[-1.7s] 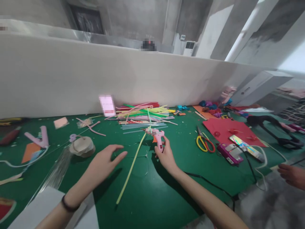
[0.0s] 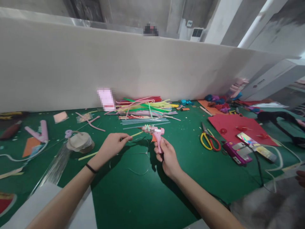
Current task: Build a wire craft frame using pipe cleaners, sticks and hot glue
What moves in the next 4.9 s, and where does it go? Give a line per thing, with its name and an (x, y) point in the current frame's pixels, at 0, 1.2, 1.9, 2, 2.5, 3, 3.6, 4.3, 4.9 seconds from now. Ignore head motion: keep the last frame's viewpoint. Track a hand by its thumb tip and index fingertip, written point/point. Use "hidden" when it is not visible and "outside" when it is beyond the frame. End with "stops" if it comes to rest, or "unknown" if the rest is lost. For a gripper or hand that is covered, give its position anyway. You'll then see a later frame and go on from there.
pink hot glue gun: (157, 134) (157, 143) (156, 145) (155, 147) (154, 148) (160, 147) (165, 144) (165, 146) (164, 147)
yellow pipe cleaner: (112, 146) (118, 155) (116, 154) (114, 155) (113, 157) (106, 152) (108, 141) (126, 136) (126, 136)
left hand: (132, 137)/(130, 144) (144, 140)/(141, 145) (143, 141)/(140, 147) (143, 142)/(139, 147) (140, 144)/(135, 150) (128, 139)/(122, 147) (137, 129)/(139, 130) (161, 138)/(161, 134) (156, 140)/(155, 137)
right hand: (159, 139)/(158, 140) (150, 147)/(153, 153) (152, 147)/(155, 156) (152, 149)/(155, 157) (149, 154)/(154, 158) (161, 152)/(165, 157) (165, 145)/(168, 156) (163, 147)/(165, 158) (162, 145)/(165, 159)

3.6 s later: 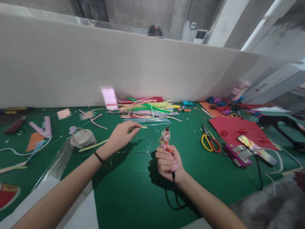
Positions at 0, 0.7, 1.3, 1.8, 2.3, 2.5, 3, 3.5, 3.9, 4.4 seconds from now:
pink hot glue gun: (167, 144) (167, 146) (165, 146) (168, 142) (180, 141) (183, 144) stops
yellow pipe cleaner: (112, 138) (129, 134) (129, 134) (129, 134) (132, 134) (133, 134) (108, 164) (81, 179) (85, 178) (121, 133)
left hand: (140, 128)/(141, 129) (163, 138)/(163, 134) (158, 140)/(158, 136) (148, 145)/(149, 144) (128, 133)/(128, 135) (124, 135)/(125, 136) (92, 167)/(95, 169) (63, 186)/(67, 186) (70, 183)/(76, 180) (88, 165)/(93, 157)
right hand: (167, 145)/(169, 155) (165, 147)/(166, 157) (164, 145)/(167, 158) (167, 137)/(164, 151) (179, 140)/(185, 145) (159, 140)/(157, 129) (141, 156)/(142, 159) (127, 164)/(125, 160) (121, 167)/(124, 171) (150, 123)/(151, 127)

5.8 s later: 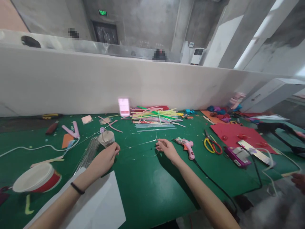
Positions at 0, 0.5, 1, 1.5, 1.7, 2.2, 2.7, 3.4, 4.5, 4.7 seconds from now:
thin looped wire frame: (141, 144) (142, 151) (142, 153) (145, 154) (145, 154) (143, 153) (142, 153) (142, 156) (144, 170) (144, 167)
left hand: (118, 151)/(118, 154) (125, 163)/(122, 167) (131, 160)/(129, 165) (132, 163)/(129, 169) (132, 163)/(129, 168) (131, 163)/(128, 169) (129, 163)/(127, 168) (130, 166)/(127, 172) (128, 170)/(130, 164) (129, 168)/(130, 167)
right hand: (159, 142)/(156, 141) (159, 137)/(155, 138) (160, 136)/(154, 139) (157, 141)/(153, 143) (156, 141)/(153, 142) (161, 139)/(160, 143) (161, 138)/(161, 147) (155, 145)/(152, 146) (150, 111)/(149, 109) (149, 108)/(149, 107)

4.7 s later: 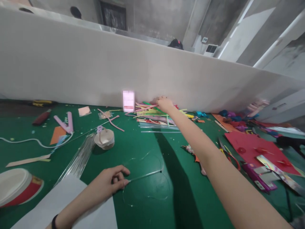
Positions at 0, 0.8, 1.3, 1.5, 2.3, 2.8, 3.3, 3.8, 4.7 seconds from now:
thin looped wire frame: (146, 176) (129, 149) (140, 150) (140, 150) (149, 144) (152, 141) (163, 140) (159, 140) (141, 159)
left hand: (130, 182)/(130, 179) (127, 164)/(130, 159) (136, 171)/(137, 171) (137, 172)/(137, 173) (145, 188)/(146, 181) (145, 186)/(145, 181) (139, 209)/(137, 210) (75, 176)/(77, 169) (144, 186)/(146, 176)
right hand: (157, 106)/(157, 105) (138, 163)/(134, 157) (138, 166)/(135, 166) (137, 167)/(135, 167) (149, 155)/(146, 151) (148, 157)/(145, 152) (157, 153)/(155, 146) (154, 156)/(152, 150) (157, 146)/(160, 150)

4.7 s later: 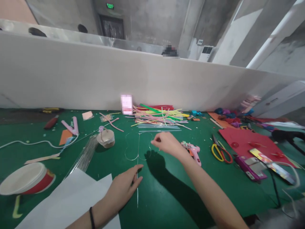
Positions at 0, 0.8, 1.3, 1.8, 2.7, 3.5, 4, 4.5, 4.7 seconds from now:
wooden chopstick: hidden hidden (146, 147) (143, 139) (184, 138) (166, 159) (163, 158) (142, 186) (141, 184)
red chopstick packet: hidden (144, 103) (143, 153) (138, 151) (147, 146) (145, 122) hidden hidden hidden
left hand: (141, 176)/(143, 169) (142, 173)/(146, 168) (137, 163)/(140, 170) (136, 161)/(137, 168) (136, 160)/(138, 163) (144, 123)/(143, 124) (143, 125)/(141, 124) (131, 159)/(130, 161) (134, 157)/(134, 157)
right hand: (152, 141)/(154, 145) (143, 103)/(143, 101) (152, 135)/(150, 138) (141, 143)/(140, 144) (182, 119)/(179, 124) (168, 135)/(166, 137) (166, 136)/(164, 137) (139, 158)/(144, 163) (138, 158)/(142, 163)

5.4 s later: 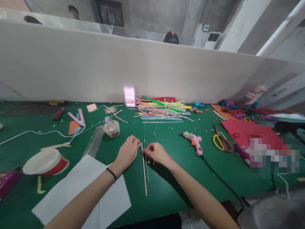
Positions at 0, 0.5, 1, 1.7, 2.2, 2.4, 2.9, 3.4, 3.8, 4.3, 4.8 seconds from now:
thin looped wire frame: (144, 140) (143, 140) (143, 139) (143, 139) (147, 136) (147, 136) (146, 134) (137, 131) (132, 128) (131, 128) (130, 126)
wooden chopstick: (144, 169) (146, 169) (146, 169) (147, 168) (148, 164) (146, 164) (142, 166) (142, 159) (138, 154) (135, 155) (134, 155)
left hand: (140, 145)/(140, 146) (139, 148)/(137, 153) (139, 147)/(143, 144) (139, 149)/(144, 143) (144, 148)/(143, 152) (146, 145)/(148, 146) (145, 145)/(148, 145) (142, 142)/(143, 141) (138, 138)/(138, 137) (134, 136)/(135, 135) (132, 137)/(134, 133)
right hand: (141, 152)/(145, 154) (142, 151)/(147, 156) (143, 153)/(147, 158) (145, 156)/(147, 159) (146, 150)/(148, 155) (144, 150)/(145, 154) (142, 152)/(143, 156) (140, 149)/(144, 151) (137, 152)/(135, 153) (134, 154)/(130, 153) (134, 157)/(130, 155)

